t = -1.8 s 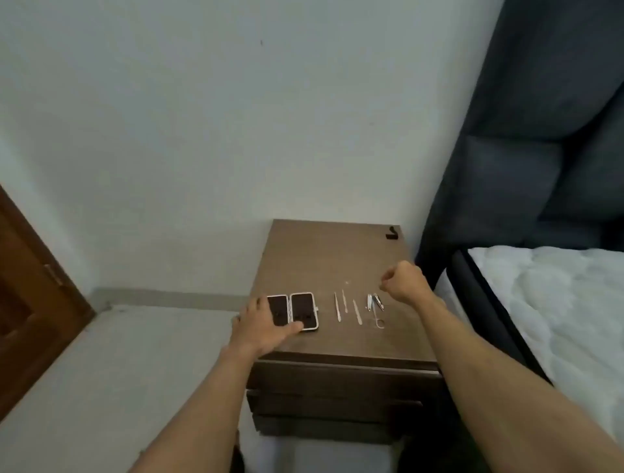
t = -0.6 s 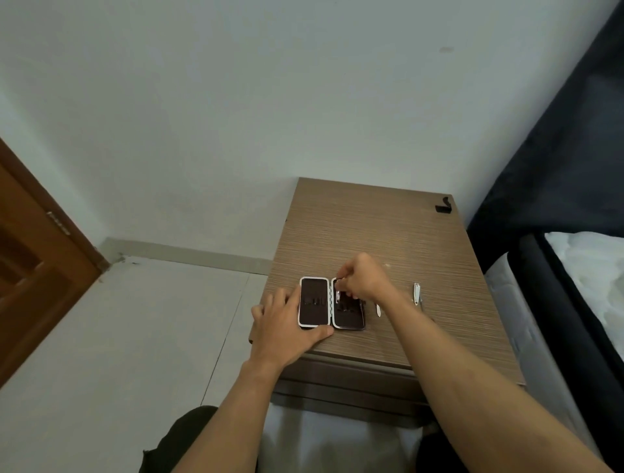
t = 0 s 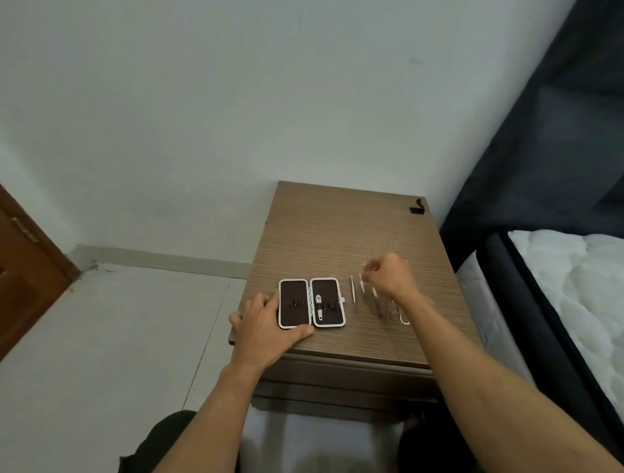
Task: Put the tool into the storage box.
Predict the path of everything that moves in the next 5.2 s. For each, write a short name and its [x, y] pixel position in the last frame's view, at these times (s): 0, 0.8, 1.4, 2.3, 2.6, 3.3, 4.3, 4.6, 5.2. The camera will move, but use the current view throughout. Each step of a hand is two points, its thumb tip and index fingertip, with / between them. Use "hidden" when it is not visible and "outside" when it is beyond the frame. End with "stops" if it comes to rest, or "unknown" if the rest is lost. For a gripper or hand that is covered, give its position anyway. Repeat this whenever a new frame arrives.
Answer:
small metal scissors: [403, 316] [366, 330] [333, 325] [327, 305] stops
large nail clipper: [394, 291] [394, 291] [394, 291] [368, 280] [358, 275] [332, 301] stops
metal nail file: [352, 289] [352, 289] [352, 289] [352, 289] [352, 289] hidden [348, 283] [328, 269] [302, 279]
left hand: [313, 322]/[290, 293] [314, 324]/[292, 296] [306, 313]/[285, 286] [308, 315]/[284, 278] [311, 321]/[284, 278] [311, 321]/[284, 280] [308, 317]/[289, 282] stops
right hand: [365, 276]/[364, 273] [372, 334]/[368, 331] [338, 327]/[336, 324] [395, 282]/[395, 282] [360, 267]/[360, 268] [333, 281]/[335, 282] [354, 281]/[361, 282] [327, 265]/[329, 256] [305, 279]/[302, 277]

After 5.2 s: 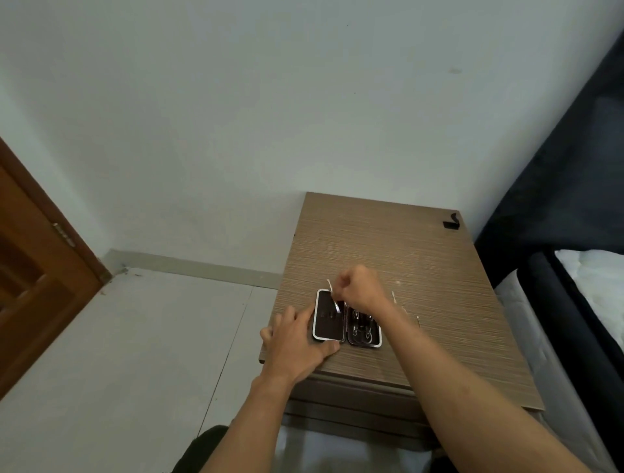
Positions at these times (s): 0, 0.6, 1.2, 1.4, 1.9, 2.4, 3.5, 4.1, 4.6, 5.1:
metal nail file: [333, 296] [340, 309] [339, 317] [341, 313] [340, 319] stops
metal tweezers: [425, 329] [425, 329] [425, 329] [425, 329] hidden hidden [334, 298] [335, 306] [332, 318] [332, 318]
right hand: [335, 296]/[332, 294] [340, 292]/[337, 293] [334, 330]/[338, 298] [338, 318]/[343, 289] [412, 308]/[405, 305] [400, 310]/[404, 302] [336, 281]/[336, 279] [326, 319]/[331, 296] [388, 290]/[389, 280] [395, 294]/[394, 290]

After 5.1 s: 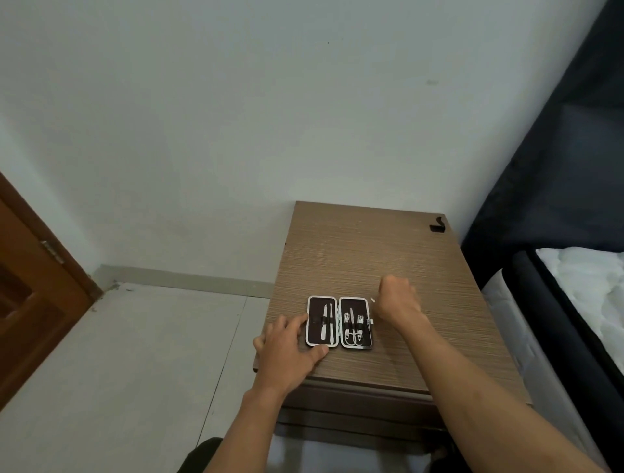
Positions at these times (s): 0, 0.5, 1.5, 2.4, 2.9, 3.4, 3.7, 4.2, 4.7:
double-ended cuticle pusher: [373, 301] [340, 289] [310, 298] [314, 313] [314, 320] stops
thin metal ear pick: [407, 325] [407, 325] [407, 325] [407, 325] [407, 325] [373, 314] [353, 307] [316, 296] [317, 324]
right hand: [385, 297]/[383, 294] [341, 286]/[336, 267] [310, 294]/[309, 282] [315, 327]/[310, 304] [316, 309]/[318, 293] [416, 308]/[411, 303] [389, 305]/[388, 305] [318, 288]/[316, 286] [317, 306]/[319, 302]

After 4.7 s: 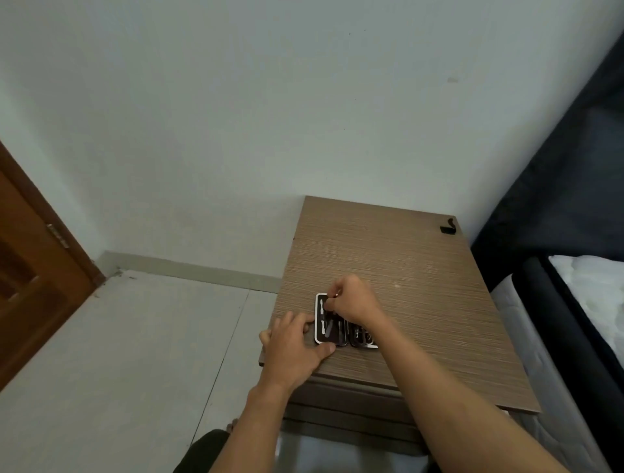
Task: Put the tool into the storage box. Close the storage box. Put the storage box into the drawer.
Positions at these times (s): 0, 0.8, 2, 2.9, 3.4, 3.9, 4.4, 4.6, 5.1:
checkered manicure case: [346, 322] [346, 320] [363, 332] [381, 323] [383, 339] stops
thin metal ear pick: [330, 321] [333, 324] [410, 351] [410, 351] hidden hidden hidden hidden hidden
wooden drawer with white interior: [364, 399] [364, 399] [364, 399] [364, 399] [364, 399] [364, 399] [364, 399] [372, 395] [373, 418]
left hand: [336, 338]/[320, 314] [338, 338]/[320, 313] [343, 308]/[336, 330] [360, 291]/[362, 294] [366, 353]/[368, 340] [360, 350]/[364, 342] [341, 416]/[343, 404] [336, 413]/[331, 376] [310, 432]/[318, 428]
right hand: [326, 303]/[328, 298] [332, 333]/[333, 301] [403, 320]/[403, 329] [413, 296]/[406, 294] [414, 355]/[406, 343] [411, 356]/[406, 351] [443, 436]/[437, 422] [453, 437]/[447, 400] [486, 470]/[455, 445]

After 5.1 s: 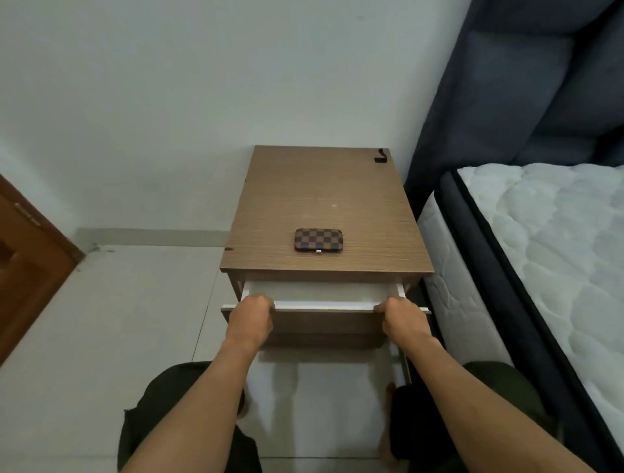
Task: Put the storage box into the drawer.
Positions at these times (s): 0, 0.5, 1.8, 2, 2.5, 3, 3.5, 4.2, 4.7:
checkered manicure case: [319, 240] [319, 240] [325, 295] [323, 312] [322, 308] [324, 313] [324, 313] hidden hidden
wooden drawer with white interior: [325, 312] [326, 348] [326, 349] [326, 349] [326, 349] [326, 349] [325, 350] [325, 295] [324, 298]
left hand: [265, 312]/[272, 311] [272, 351]/[270, 343] [281, 245]/[273, 229] [281, 247]/[272, 229] [280, 247]/[272, 230] [277, 301]/[267, 276] [261, 350]/[266, 344] [267, 301]/[271, 285] [273, 300]/[275, 279]
right hand: [393, 315]/[375, 307] [389, 356]/[385, 352] [341, 310]/[325, 279] [341, 329]/[325, 300] [339, 319]/[325, 300] [367, 330]/[363, 320] [380, 350]/[373, 347] [380, 307]/[373, 296] [369, 306]/[366, 292]

